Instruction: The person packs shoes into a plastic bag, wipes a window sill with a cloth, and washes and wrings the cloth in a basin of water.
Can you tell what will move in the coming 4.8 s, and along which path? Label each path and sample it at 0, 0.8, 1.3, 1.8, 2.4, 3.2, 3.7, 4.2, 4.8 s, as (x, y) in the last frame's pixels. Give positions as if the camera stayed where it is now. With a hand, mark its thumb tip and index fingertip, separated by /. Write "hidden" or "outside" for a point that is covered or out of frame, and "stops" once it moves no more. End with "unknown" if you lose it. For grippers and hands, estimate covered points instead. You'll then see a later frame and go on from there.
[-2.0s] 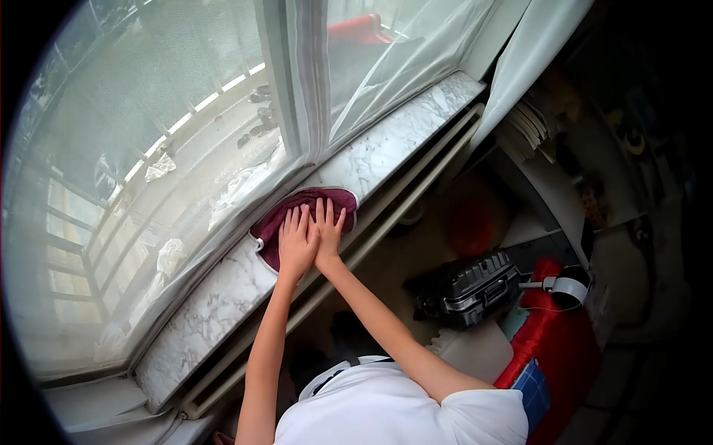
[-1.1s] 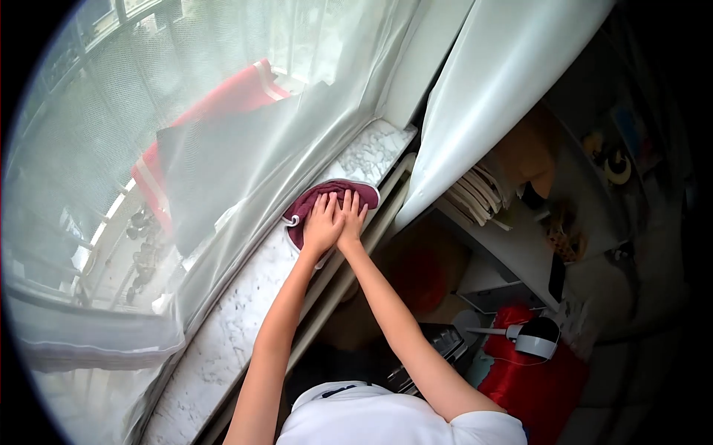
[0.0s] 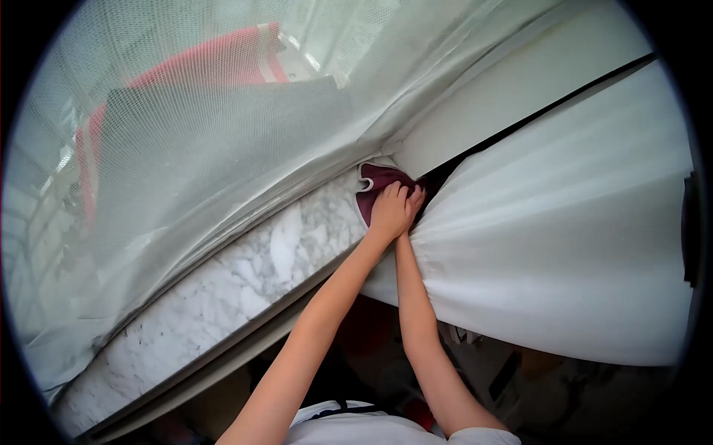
maroon cloth with pale trim: (383, 188) (378, 190) (269, 281) (171, 362) (287, 394) (349, 415) (361, 396) (371, 424) outside
grey hard-shell suitcase: (343, 413) (343, 413) (343, 413) (343, 413) (343, 413) (343, 413) (333, 422) (327, 430) outside
left hand: (410, 203)/(407, 192) (398, 202)/(399, 189) (280, 308)/(276, 289) (185, 394)/(173, 383) (278, 417)/(288, 406) (332, 420)/(343, 408) (354, 399)/(358, 393) (367, 422)/(372, 419) outside
right hand: (392, 193)/(405, 180) (388, 198)/(403, 188) (278, 296)/(297, 279) (184, 385)/(182, 369) (298, 412)/(297, 405) (338, 424)/(358, 413) (333, 436)/(350, 441) (333, 440)/(327, 441) outside

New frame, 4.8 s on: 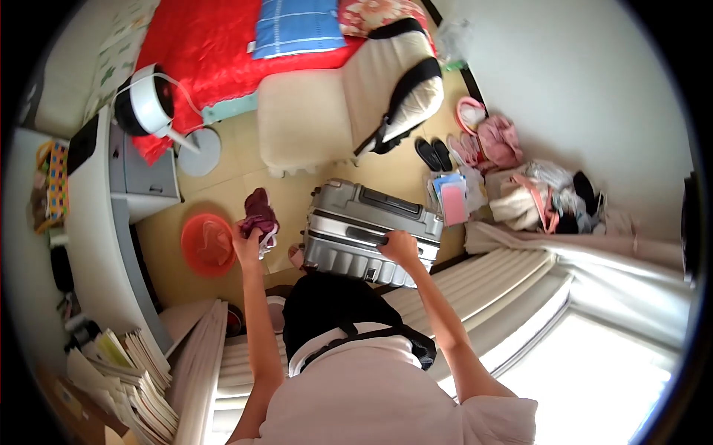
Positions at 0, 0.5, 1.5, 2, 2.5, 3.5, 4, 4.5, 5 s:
maroon cloth with pale trim: (260, 217) (382, 200) (332, 205) (234, 252) (210, 256) (213, 251) (218, 248) (219, 245) (204, 251)
grey hard-shell suitcase: (371, 233) (414, 228) (435, 172) (435, 172) hidden hidden hidden hidden hidden
left hand: (259, 228)/(250, 219) (378, 209)/(373, 199) (333, 213)/(323, 206) (245, 258)/(225, 255) (208, 264)/(205, 266) (208, 256)/(206, 257) (215, 256)/(215, 257) (220, 254)/(218, 253) (193, 275)/(192, 275)
right hand: (379, 246)/(385, 243) (417, 227)/(419, 228) (371, 194)/(368, 187) (239, 248)/(237, 241) (206, 250)/(205, 244) (211, 243)/(205, 236) (209, 239)/(209, 238) (215, 235)/(210, 237) (193, 237)/(190, 236)

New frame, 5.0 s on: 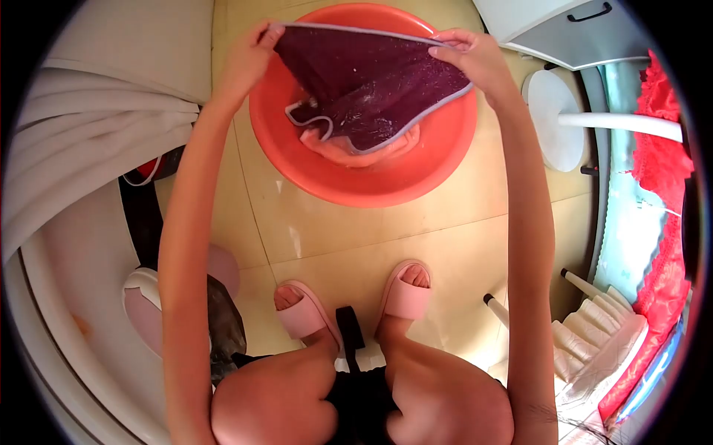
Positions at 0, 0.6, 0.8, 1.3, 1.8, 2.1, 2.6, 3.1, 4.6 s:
maroon cloth with pale trim: (365, 80) (349, 40) (354, 80) (354, 100) (353, 86) (354, 30) (361, 49) (355, 103) (363, 53)
left hand: (281, 29)/(282, 29) outside (284, 28)/(285, 34) (332, 89)/(327, 73) (321, 44)/(311, 42) outside (304, 3)/(293, 1) (338, 91)/(326, 81) (317, 19)/(317, 17)
right hand: (430, 55)/(430, 45) (481, 17)/(477, 19) (420, 50)/(421, 51) (376, 88)/(374, 80) (395, 65)/(400, 59) outside (428, 13)/(429, 11) (378, 88)/(379, 83) (410, 39)/(412, 36)

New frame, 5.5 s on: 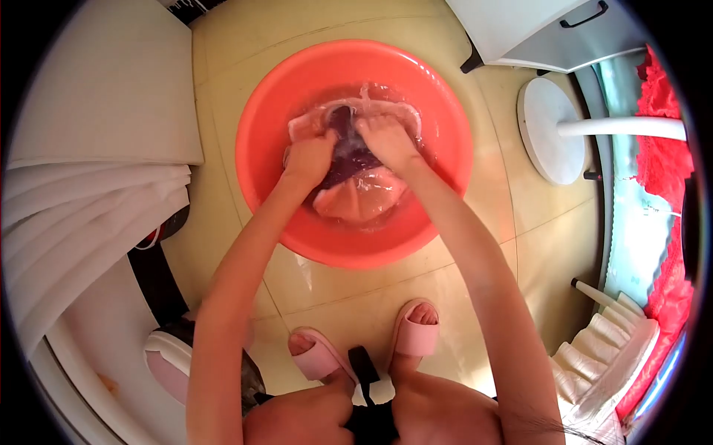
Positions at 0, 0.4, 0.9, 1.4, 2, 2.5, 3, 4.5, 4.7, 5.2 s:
maroon cloth with pale trim: (346, 150) (337, 132) (331, 56) (338, 145) (329, 154) (318, 169) (324, 152) (299, 156) (297, 161) (293, 180)
left hand: (322, 146)/(324, 134) (297, 105)/(293, 96) (224, 10)/outside (321, 142)/(313, 124) (306, 133)/(311, 132) (303, 136)/(330, 138) (299, 122)/(313, 129) (296, 143)/(328, 139) (282, 141)/(302, 133) (296, 140)/(308, 133)
right hand: (371, 133)/(363, 126) (369, 103)/(371, 92) (411, 5)/outside (354, 139)/(345, 131) (348, 127)/(353, 130) (312, 110)/(322, 111) (363, 120)/(330, 120) (313, 163)/(323, 150) (287, 184)/(307, 140) (281, 181)/(296, 170)

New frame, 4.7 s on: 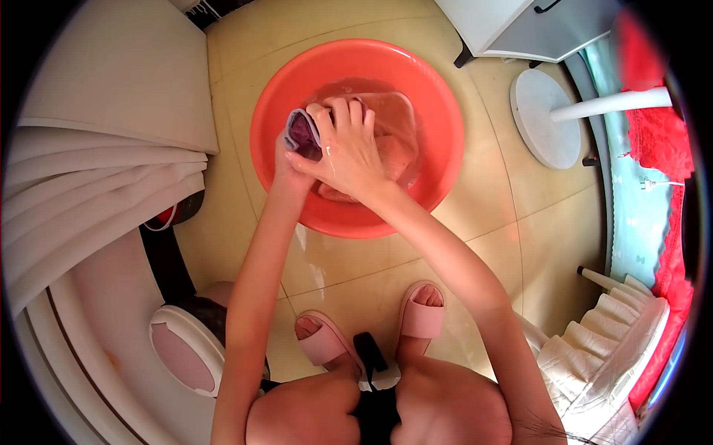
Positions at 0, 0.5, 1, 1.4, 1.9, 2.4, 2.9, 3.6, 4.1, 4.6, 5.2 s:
maroon cloth with pale trim: (305, 135) (302, 153) (320, 162) (320, 144) (322, 149) (325, 154) (328, 160) (305, 188) (306, 182) (307, 176) (338, 158)
left hand: (293, 120)/(310, 112) (305, 122)/(315, 115) (308, 121)/(322, 119) (308, 126)/(324, 124) (295, 134)/(312, 127) (285, 147)/(306, 133) (311, 126)/(333, 127) (305, 129)/(331, 131) (309, 132)/(334, 136) (315, 136)/(338, 143) (315, 127)/(327, 141)
right hand: (296, 152)/(314, 114) (291, 150)/(304, 140) (312, 162)/(313, 150) (299, 181)/(304, 173) (297, 163)/(307, 165) (303, 157)/(312, 157) (306, 151)/(325, 149) (296, 180)/(305, 179) (290, 175)/(301, 168) (301, 166)/(307, 167) (329, 135)/(345, 141)

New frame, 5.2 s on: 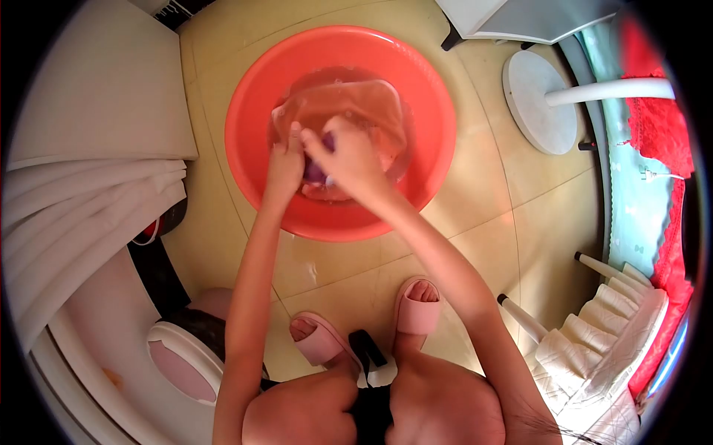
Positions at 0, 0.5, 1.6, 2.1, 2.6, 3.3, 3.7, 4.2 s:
maroon cloth with pale trim: (319, 159) (340, 133) hidden hidden hidden hidden hidden hidden
left hand: (293, 126)/(307, 139) (277, 74)/(305, 98) unknown
right hand: (304, 139)/(323, 142) (384, 123)/(379, 126) unknown

